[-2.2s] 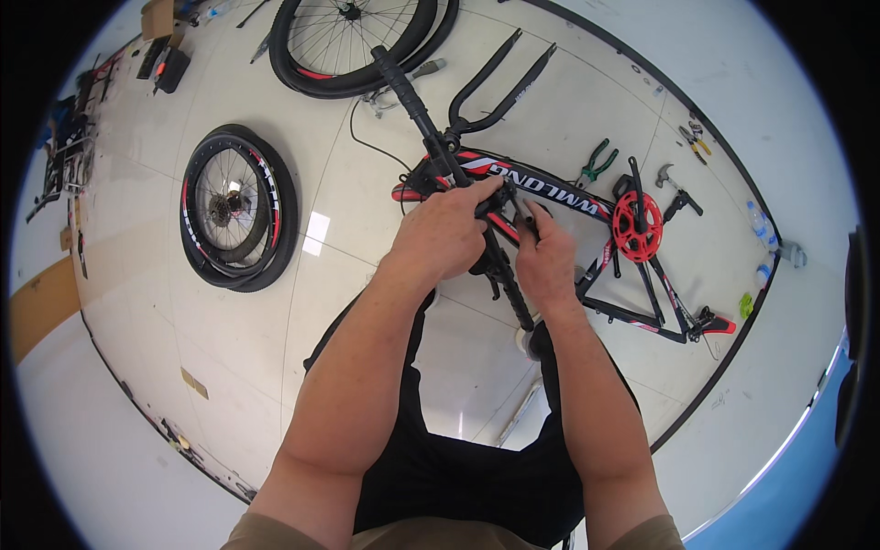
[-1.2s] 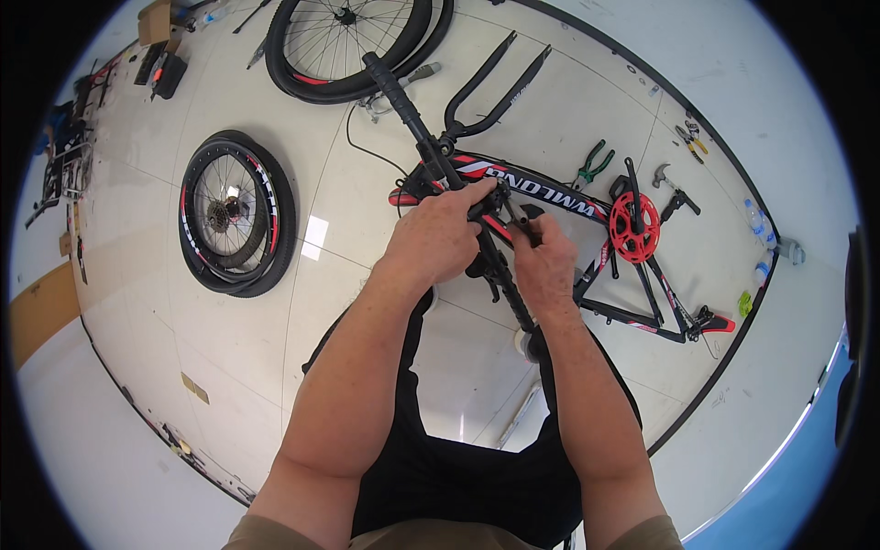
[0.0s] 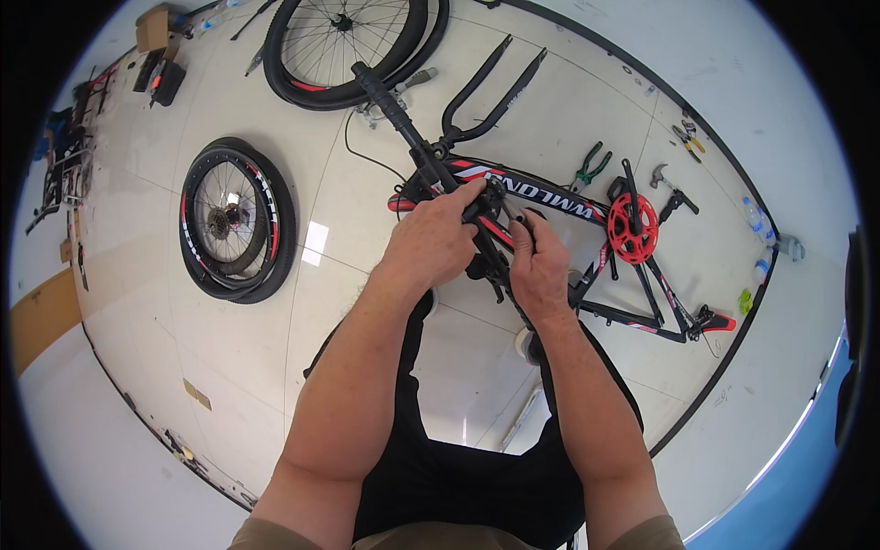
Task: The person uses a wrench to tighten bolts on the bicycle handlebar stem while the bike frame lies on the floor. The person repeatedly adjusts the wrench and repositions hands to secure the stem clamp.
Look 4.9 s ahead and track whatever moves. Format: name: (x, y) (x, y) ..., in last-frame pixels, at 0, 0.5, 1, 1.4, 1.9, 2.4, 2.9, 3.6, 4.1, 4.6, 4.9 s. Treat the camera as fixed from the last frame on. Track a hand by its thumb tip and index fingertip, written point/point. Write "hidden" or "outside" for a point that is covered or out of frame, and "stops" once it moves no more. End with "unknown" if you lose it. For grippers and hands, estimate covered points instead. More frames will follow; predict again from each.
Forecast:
right hand: (516, 224)/(520, 215) (524, 210)/(516, 223) (518, 221)/(510, 230) (521, 223)/(516, 229) (517, 224)/(515, 231) (518, 221)/(513, 229) (514, 230)/(510, 230) (516, 221)/(516, 234) (511, 232)/(514, 231) stops

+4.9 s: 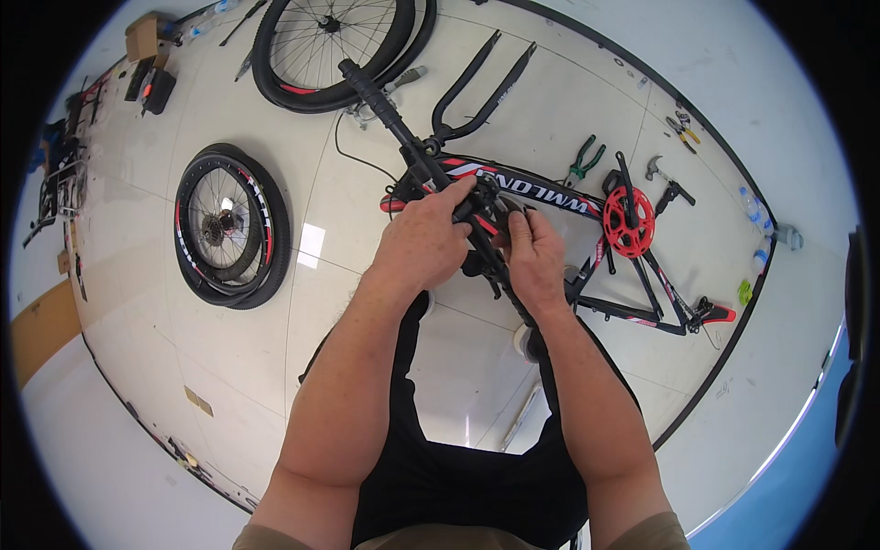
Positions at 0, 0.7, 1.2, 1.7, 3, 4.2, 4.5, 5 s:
black-handled adjustable wrench: (510, 216) (510, 216) (511, 220) (518, 237) (518, 231) (517, 241) stops
right hand: (513, 212)/(503, 224) (516, 212)/(505, 221) (522, 210)/(507, 223) (527, 205)/(514, 231) (511, 243)/(511, 244) (502, 241)/(512, 237) stops

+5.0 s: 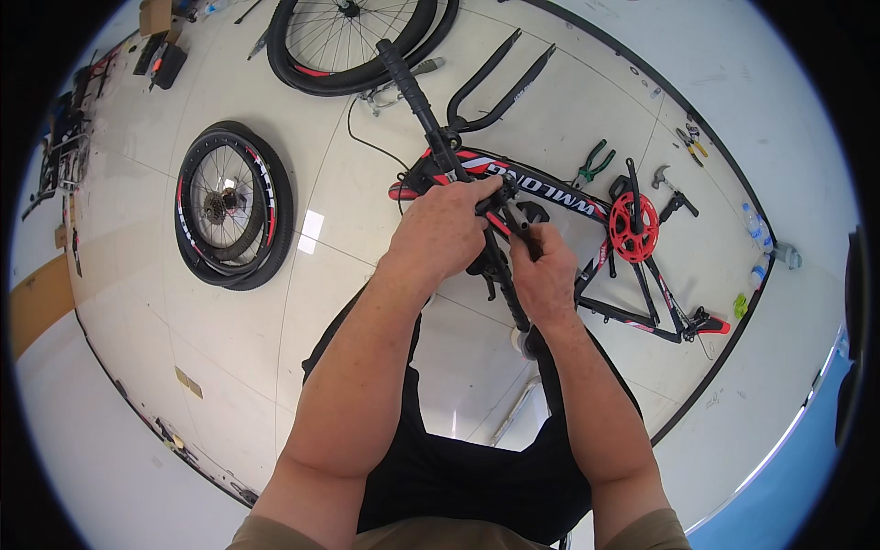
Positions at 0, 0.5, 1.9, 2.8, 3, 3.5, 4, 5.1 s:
black-handled adjustable wrench: (525, 235) (524, 233) (525, 231) (524, 229) (525, 229) (526, 222) (522, 221) (509, 217)
right hand: (513, 236)/(522, 234) (513, 236)/(523, 230) (514, 230)/(526, 232) (512, 230)/(524, 228) (514, 228)/(526, 229) (515, 225)/(527, 220) (522, 222)/(524, 219) (513, 216)/(504, 225)

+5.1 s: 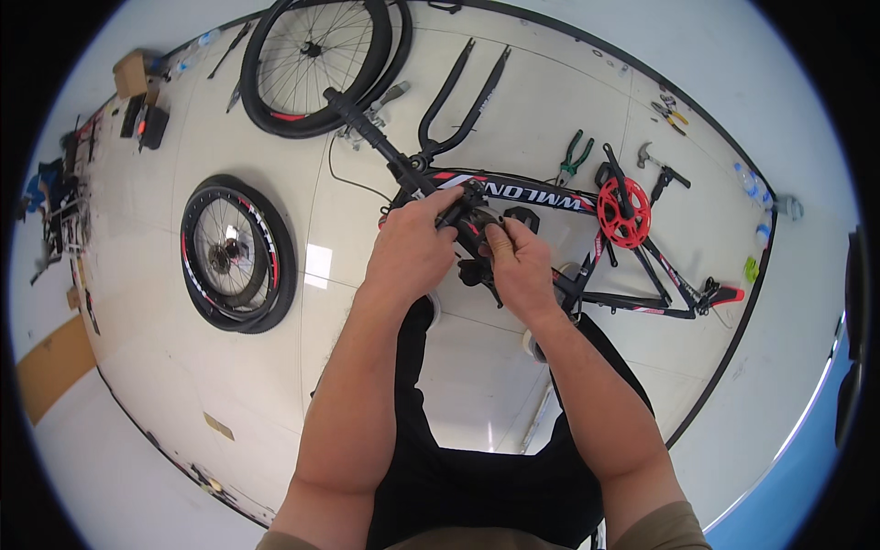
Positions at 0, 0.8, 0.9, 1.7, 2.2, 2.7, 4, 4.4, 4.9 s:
black bicycle handlebar with stem: (432, 194) (444, 198) (442, 197) (437, 223) (418, 231) (424, 205) (438, 215) stops
black-handled adjustable wrench: (488, 228) (487, 246) (486, 247) (513, 273) (483, 290) (482, 304) (491, 287) (488, 286) (511, 357)
small black hand tool: (452, 213) (454, 223) (454, 222) (419, 202) (388, 185) (487, 186) (573, 296) (570, 297) (517, 266)
left hand: (447, 231)/(452, 196) (451, 240)/(461, 205) (450, 240)/(460, 206) (423, 226)/(428, 190) (400, 190)/(390, 150) (478, 237)/(472, 205) (570, 313)/(576, 285) (566, 312)/(571, 284) (524, 280)/(522, 250)
right hand: (491, 227)/(485, 237) (482, 253)/(482, 250) (480, 252)/(482, 244) (503, 285)/(509, 278) (470, 306)/(478, 285) (455, 300)/(462, 287) (483, 291)/(487, 277) (488, 293)/(490, 282) (500, 318)/(495, 314)

